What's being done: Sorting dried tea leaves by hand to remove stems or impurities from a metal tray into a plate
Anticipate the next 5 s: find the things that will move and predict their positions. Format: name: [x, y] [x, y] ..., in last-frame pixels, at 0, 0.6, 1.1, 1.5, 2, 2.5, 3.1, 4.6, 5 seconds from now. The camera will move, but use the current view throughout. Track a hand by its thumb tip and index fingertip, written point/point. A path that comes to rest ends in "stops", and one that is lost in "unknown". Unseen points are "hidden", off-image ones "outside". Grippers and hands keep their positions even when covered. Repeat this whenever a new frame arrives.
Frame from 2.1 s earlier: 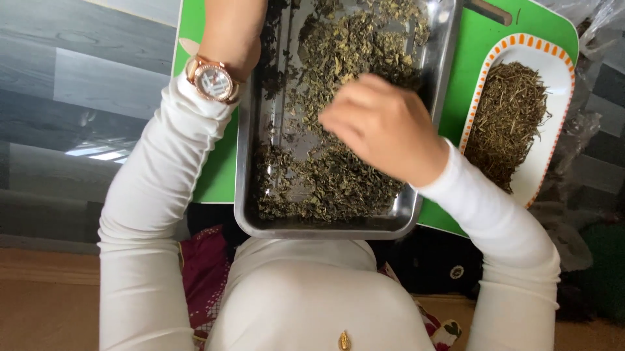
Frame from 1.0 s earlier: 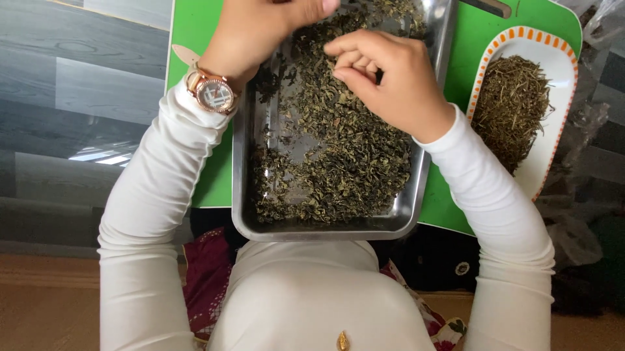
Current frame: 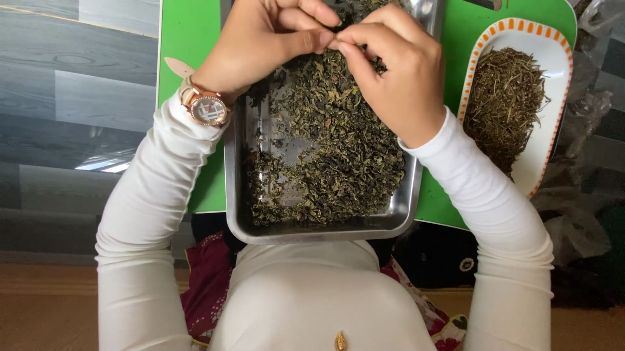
dried tea leaf with stem: hidden hidden hidden hidden [337, 124] [343, 167] [342, 166] hidden hidden
left hand: [320, 41]/[331, 21] [277, 88]/[283, 89] [279, 90]/[288, 82] [284, 89]/[289, 87] [333, 126]/[334, 110] [333, 167]/[336, 147] [330, 170]/[338, 155] [303, 107]/[317, 96] [310, 94]/[313, 88]
right hand: [341, 41]/[344, 42] [484, 128]/[493, 119] [494, 159]/[506, 148] [480, 159]/[493, 147] [403, 168]/[416, 159] [349, 166]/[352, 166] [350, 167]/[355, 165] [475, 157]/[485, 148] [458, 160]/[469, 148]

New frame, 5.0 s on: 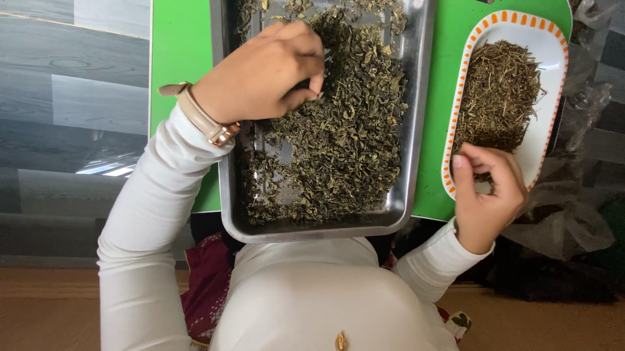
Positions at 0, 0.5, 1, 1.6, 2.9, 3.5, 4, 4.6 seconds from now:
dried tea leaf with stem: hidden hidden hidden hidden hidden [345, 139] [342, 166] hidden
left hand: [306, 94]/[309, 87] [312, 134]/[329, 124] [310, 99]/[321, 89] [318, 122]/[316, 130] [327, 132]/[325, 135] [334, 139]/[337, 136] [329, 167]/[349, 145] [317, 149]/[321, 142]
right hand: [458, 158]/[468, 146] [361, 178]/[367, 165] [354, 173]/[358, 162] [352, 174]/[354, 163] [352, 174]/[356, 163] [356, 176]/[360, 166] [347, 168]/[348, 158] [364, 172]/[371, 162]

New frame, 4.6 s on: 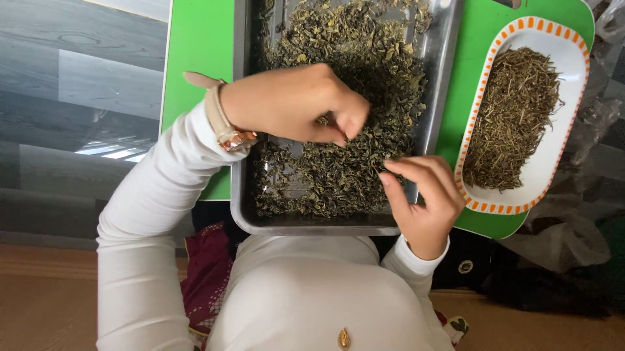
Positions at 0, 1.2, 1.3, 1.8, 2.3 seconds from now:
left hand: [337, 146]/[342, 138] [309, 142]/[324, 139] [312, 136]/[323, 138] [331, 155]/[338, 156] [343, 173]/[345, 178]
right hand: [381, 173]/[390, 163] [379, 163]/[385, 156] [379, 164]/[385, 157] [375, 173]/[383, 166] [357, 181]/[357, 180]

